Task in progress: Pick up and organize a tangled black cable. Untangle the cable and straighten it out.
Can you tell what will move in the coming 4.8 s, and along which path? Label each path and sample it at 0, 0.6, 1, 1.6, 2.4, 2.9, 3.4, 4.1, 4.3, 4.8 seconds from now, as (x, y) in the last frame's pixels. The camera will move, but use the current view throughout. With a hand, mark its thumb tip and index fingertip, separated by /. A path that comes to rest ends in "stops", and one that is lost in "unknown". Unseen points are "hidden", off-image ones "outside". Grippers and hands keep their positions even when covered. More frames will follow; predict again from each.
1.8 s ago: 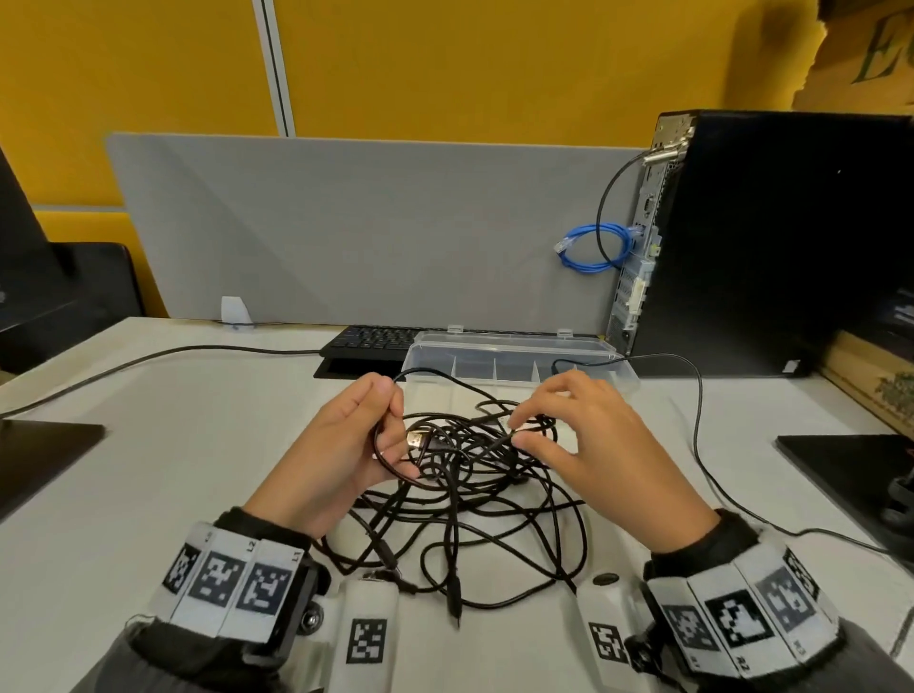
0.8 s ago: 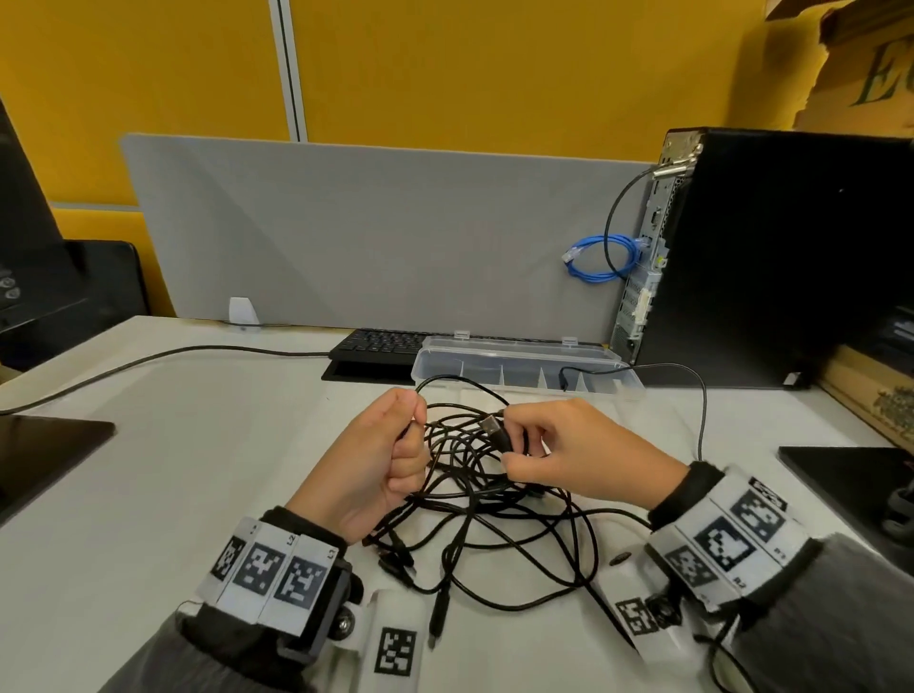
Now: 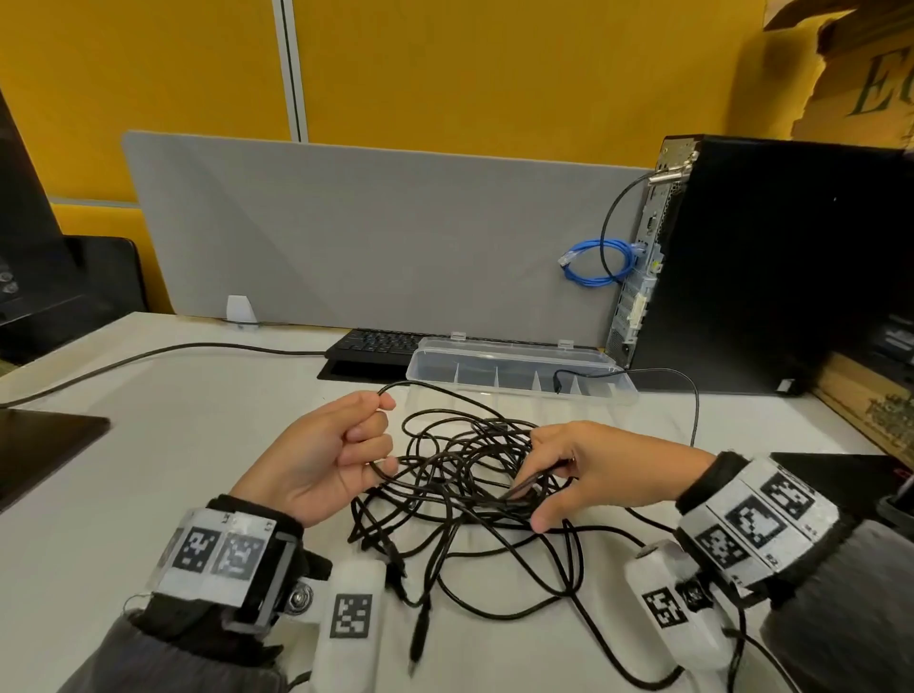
tangled bundle of black cables: (464, 486) (470, 484) (473, 485) (489, 494) (470, 471) (465, 451) (445, 473) stops
thin black cable: hidden hidden hidden (756, 277) (740, 287) (732, 292) (713, 425) (683, 448) (668, 470) (471, 248)
left hand: (379, 397)/(393, 402) (342, 354)/(364, 368) (430, 344)/(412, 339) (487, 444)/(487, 433) (510, 406)/(512, 397) (467, 385)/(472, 397) (444, 388)/(427, 399) (419, 458)/(429, 405) (414, 464)/(423, 416) (418, 493)/(429, 453)
right hand: (522, 525)/(499, 497) (567, 433)/(550, 395) (574, 414)/(575, 432) (806, 256)/(783, 258) (503, 527)/(496, 532) (766, 267)/(748, 309) (720, 361)/(732, 380) (674, 420)/(686, 420) (638, 455)/(659, 454) (445, 174)/(451, 175)

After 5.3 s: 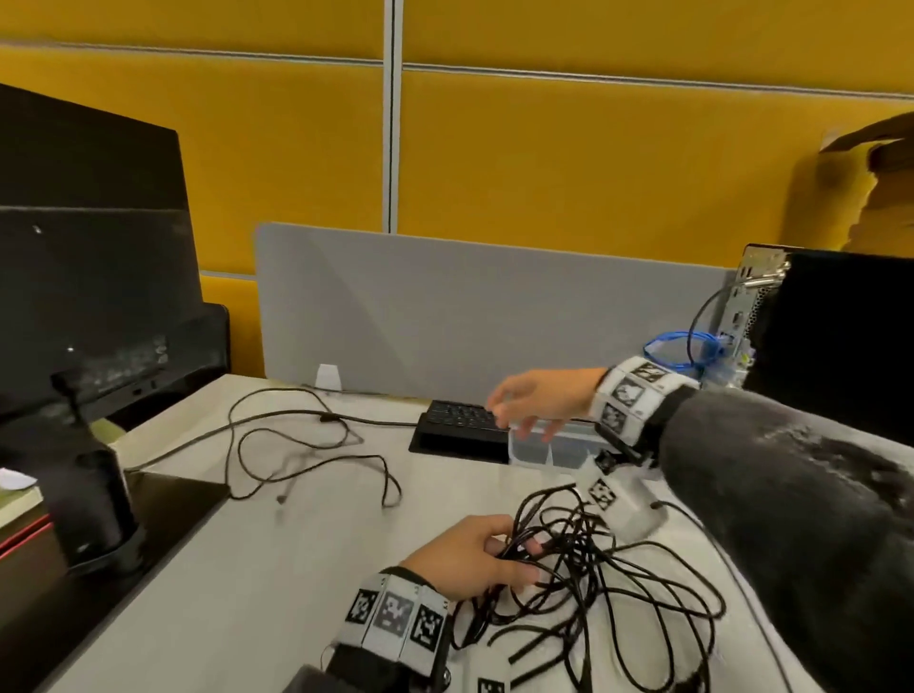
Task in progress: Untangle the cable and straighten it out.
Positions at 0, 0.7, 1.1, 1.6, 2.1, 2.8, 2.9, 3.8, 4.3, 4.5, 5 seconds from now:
tangled bundle of black cables: (574, 564) (642, 500) (625, 507) (566, 512) (556, 529) (595, 559) (594, 558) (590, 552) (559, 547) (570, 550) (585, 536)
left hand: (540, 577)/(544, 553) (618, 508)/(631, 457) (536, 457)/(504, 448) (472, 437)/(479, 455) (470, 447)/(474, 467) (721, 687)/(723, 638) (700, 668)/(710, 678) (554, 482)/(556, 504) (508, 485)/(523, 497) (528, 473)/(549, 483) (534, 480)/(539, 500)
right hand: (494, 413)/(487, 409) (679, 534)/(667, 491) (842, 484)/(860, 500) (788, 525)/(785, 513) (760, 578)/(737, 545) outside outside (864, 465)/(866, 515) (886, 434)/(864, 439) (703, 482)/(696, 416) (758, 365)/(753, 408)

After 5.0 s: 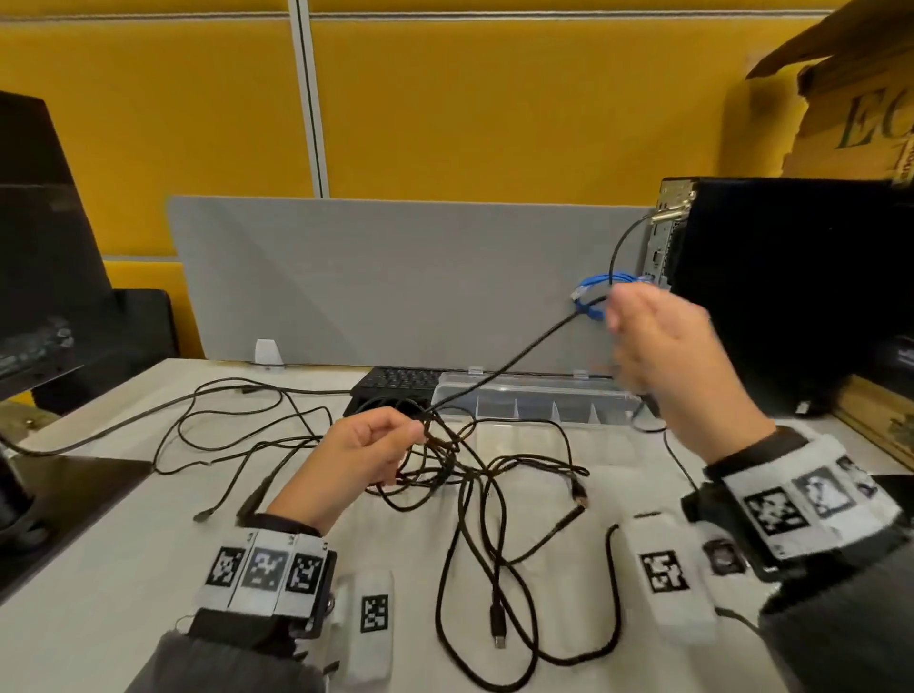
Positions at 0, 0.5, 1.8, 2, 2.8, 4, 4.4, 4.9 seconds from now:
tangled bundle of black cables: (457, 472) (466, 485) (488, 478) (488, 474) (474, 464) (461, 476) (465, 501) (497, 517)
left hand: (419, 424)/(424, 444) (462, 452)/(465, 463) (446, 419)/(446, 433) (426, 423)/(443, 415) (437, 398)/(459, 389) (441, 393)/(456, 398) (488, 425)/(471, 417) (521, 459)/(529, 445)
right hand: (613, 289)/(610, 333) (459, 479)/(456, 391) (524, 381)/(505, 389) (529, 385)/(512, 393) (438, 291)/(453, 319) (429, 359)/(442, 348) (389, 204)/(409, 248) (529, 265)/(515, 274)

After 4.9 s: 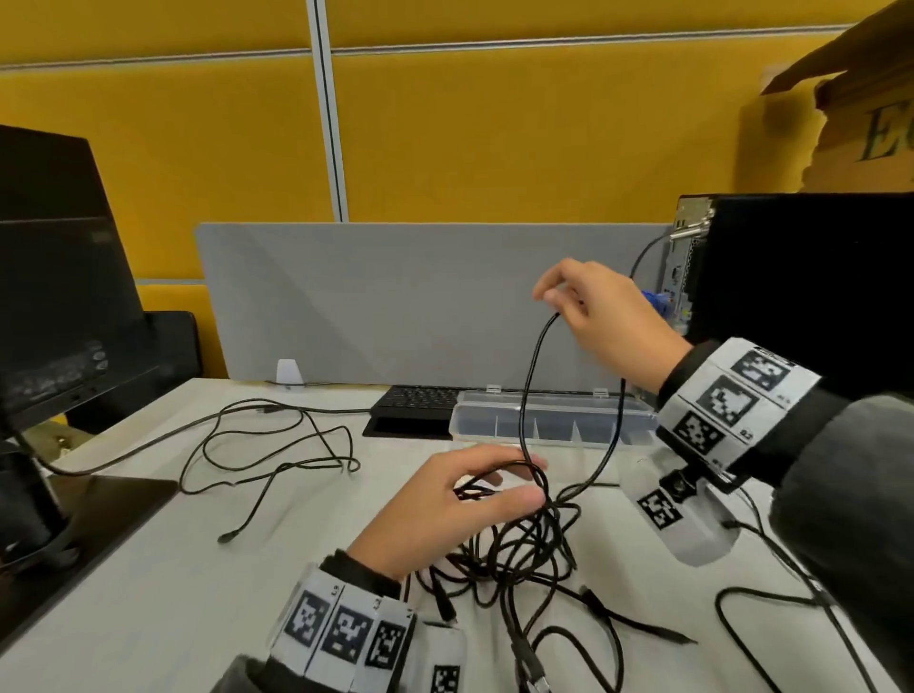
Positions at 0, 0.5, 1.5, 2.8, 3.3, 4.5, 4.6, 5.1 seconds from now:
tangled bundle of black cables: (521, 543) (521, 519) (497, 523) (458, 498) (452, 513) (488, 503) stops
left hand: (546, 484)/(553, 469) (529, 422)/(529, 420) (484, 442)/(487, 405) (434, 424)/(444, 427) (425, 430)/(431, 429) (475, 479)/(488, 444) (479, 471)/(488, 444) (481, 478)/(507, 457)
right hand: (549, 287)/(534, 295) (509, 395)/(539, 400) (480, 426)/(492, 397) (488, 401)/(500, 410) (724, 373)/(716, 391) (574, 364)/(551, 373) (572, 370)/(545, 374) (538, 398)/(534, 401)

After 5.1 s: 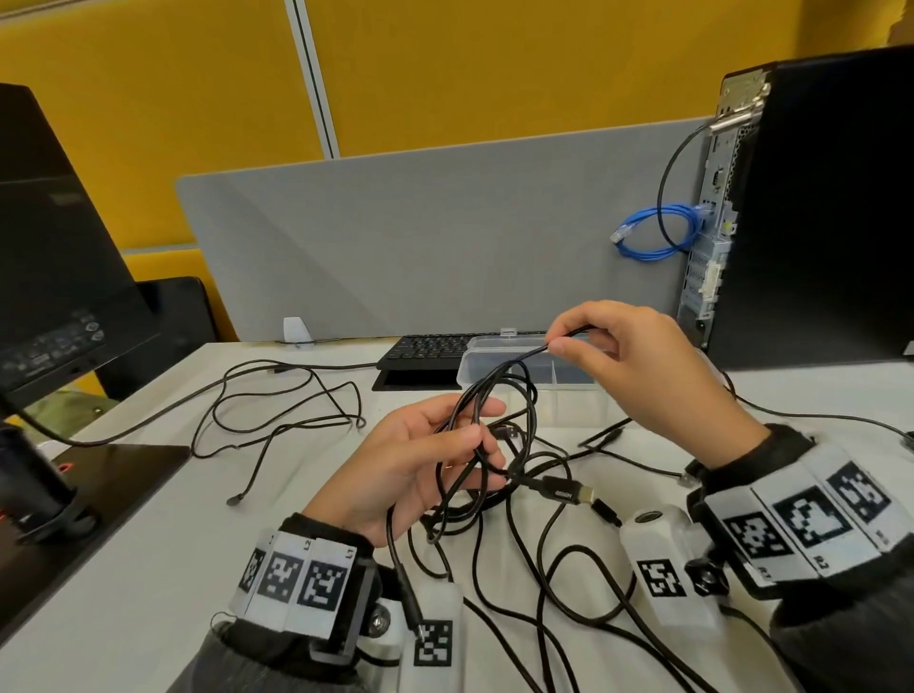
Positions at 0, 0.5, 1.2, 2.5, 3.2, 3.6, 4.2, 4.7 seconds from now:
tangled bundle of black cables: (493, 464) (482, 466) (454, 488) (436, 481) (435, 486) (465, 499) (445, 482) (448, 484)
left hand: (478, 434)/(508, 408) (476, 403)/(483, 397) (424, 361)/(432, 367) (360, 367)/(370, 376) (349, 377)/(354, 373) (433, 372)/(454, 362) (377, 371)/(391, 367) (391, 374)/(415, 369)
right hand: (545, 338)/(539, 342) (499, 388)/(496, 379) (481, 472)/(492, 472) (546, 566)/(586, 575) (542, 569)/(600, 579) (461, 507)/(483, 491) (783, 400)/(767, 386) (525, 470)/(576, 504)

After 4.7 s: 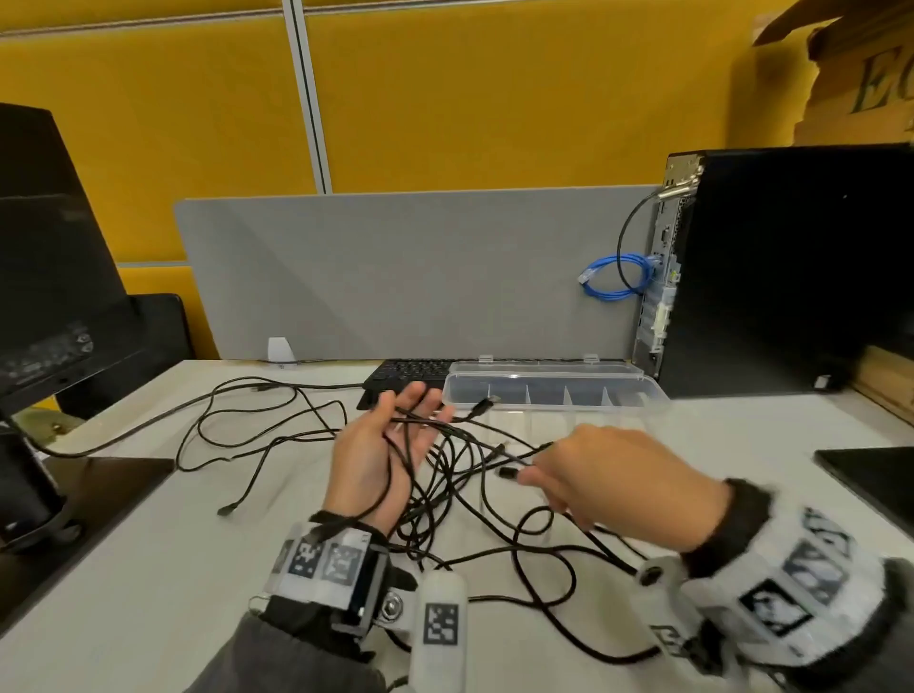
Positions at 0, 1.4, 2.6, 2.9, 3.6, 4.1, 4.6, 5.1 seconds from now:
tangled bundle of black cables: (443, 486) (435, 489) (441, 478) (437, 474) (446, 490) (423, 493) (416, 493) (476, 464)
thin black cable: hidden (739, 467) (630, 240) (728, 181) (648, 235) (306, 218) (271, 409) (271, 409)
left hand: (391, 389)/(414, 385) (373, 384)/(398, 372) (419, 410)/(422, 387) (408, 403)/(421, 407) (432, 411)/(447, 443) (403, 496)/(412, 505) (388, 469)/(401, 480) (414, 355)/(428, 378)
right hand: (510, 471)/(553, 501) (816, 395)/(827, 404) (721, 177)/(712, 205) (906, 97)/(868, 115) (652, 188)/(646, 211) (309, 128)/(307, 149) (389, 389)/(382, 380) (593, 452)/(587, 468)

